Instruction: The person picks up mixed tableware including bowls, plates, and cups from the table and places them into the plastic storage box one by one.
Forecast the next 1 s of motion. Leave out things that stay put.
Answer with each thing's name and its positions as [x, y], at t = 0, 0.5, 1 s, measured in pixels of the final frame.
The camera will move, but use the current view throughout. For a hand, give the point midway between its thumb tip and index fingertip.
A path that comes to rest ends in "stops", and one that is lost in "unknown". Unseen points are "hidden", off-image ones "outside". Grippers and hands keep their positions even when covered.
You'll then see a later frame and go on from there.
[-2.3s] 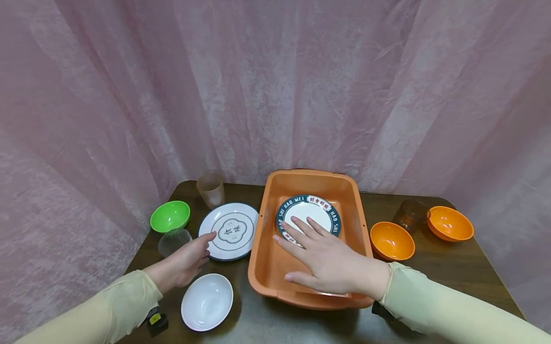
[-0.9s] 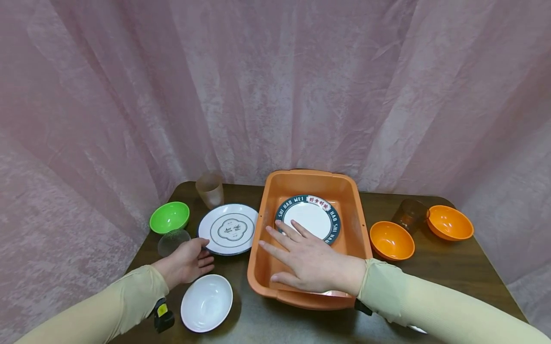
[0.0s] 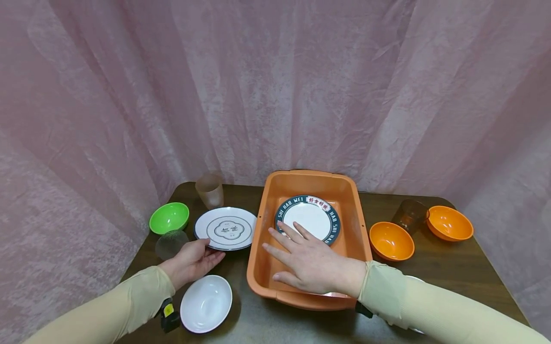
left hand: [208, 240] [203, 235] [204, 224]

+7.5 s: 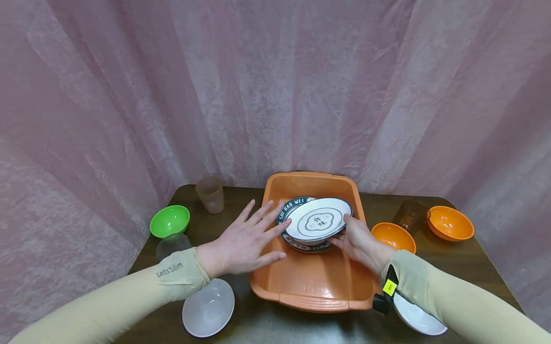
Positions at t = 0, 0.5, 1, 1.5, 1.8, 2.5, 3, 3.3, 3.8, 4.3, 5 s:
right hand: [340, 213] [339, 216] [338, 217] [336, 222] [338, 224] [341, 222] [336, 214] [336, 215] [339, 241] [336, 249] [385, 249]

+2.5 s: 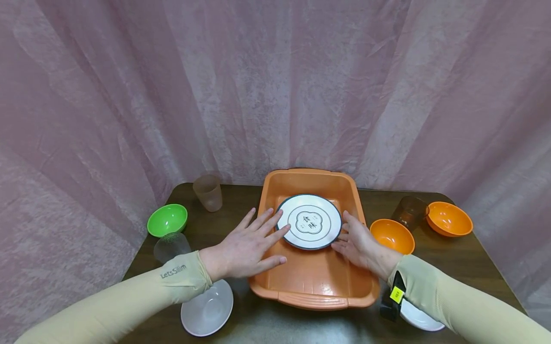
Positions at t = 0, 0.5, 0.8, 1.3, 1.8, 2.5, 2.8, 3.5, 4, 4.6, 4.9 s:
white bowl: [420, 315] [420, 315] [420, 315] [420, 315] [420, 315] [420, 315] [420, 315] [420, 315] [420, 315] [410, 299] [406, 297]
right hand: [341, 219] [335, 212] [336, 213] [339, 239] [336, 247] [385, 246] [420, 254] [440, 288] [431, 290] [422, 291] [420, 289]

